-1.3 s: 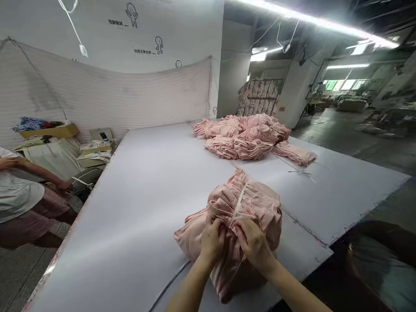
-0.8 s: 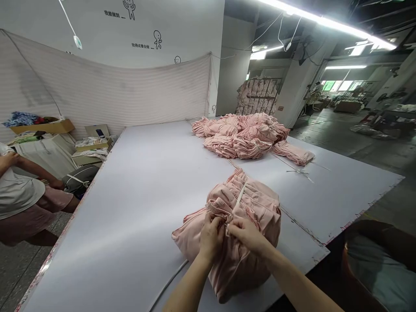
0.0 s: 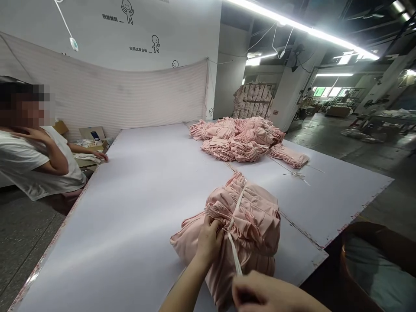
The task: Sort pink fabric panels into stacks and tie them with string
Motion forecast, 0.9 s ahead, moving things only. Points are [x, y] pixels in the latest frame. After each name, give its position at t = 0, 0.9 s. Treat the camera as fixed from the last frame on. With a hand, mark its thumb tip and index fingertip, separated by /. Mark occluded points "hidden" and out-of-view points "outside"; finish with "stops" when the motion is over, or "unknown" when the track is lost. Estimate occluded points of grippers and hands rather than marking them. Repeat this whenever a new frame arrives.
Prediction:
left hand: [222, 229]/[225, 229] [212, 231]/[216, 230]

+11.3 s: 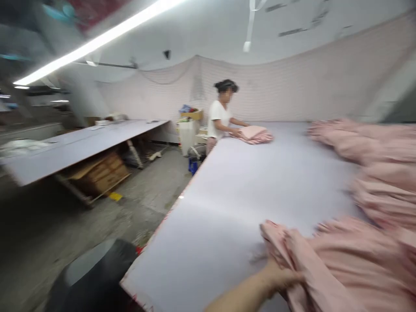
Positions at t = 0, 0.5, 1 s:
pink trousers with dark piping: [296, 260] [303, 253] [308, 270]

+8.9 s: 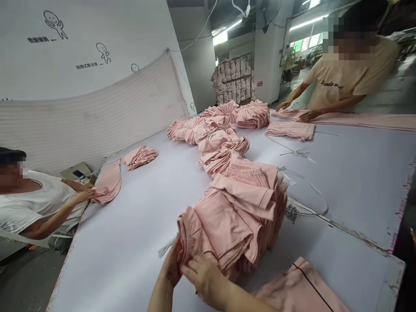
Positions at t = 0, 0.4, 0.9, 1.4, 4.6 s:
pink trousers with dark piping: [208, 230] [205, 237] [164, 290] outside outside
left hand: [184, 237]/[193, 237] [178, 252]/[178, 243] outside/[93, 302] outside outside

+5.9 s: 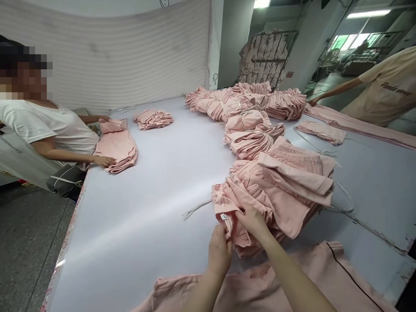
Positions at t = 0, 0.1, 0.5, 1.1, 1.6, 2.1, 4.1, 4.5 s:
pink trousers with dark piping: [237, 212] [237, 213] [235, 210] [234, 219] [213, 226] [204, 241] hidden outside
left hand: [227, 241]/[230, 233] [226, 241]/[229, 233] [223, 238]/[222, 235] [215, 219]/[225, 219] [197, 222]/[195, 213] [176, 240]/[179, 226] unknown
right hand: [239, 211]/[236, 209] [238, 212]/[235, 210] [238, 214]/[235, 214] [225, 218]/[225, 223] [236, 211]/[236, 208] [218, 234]/[223, 221] outside unknown

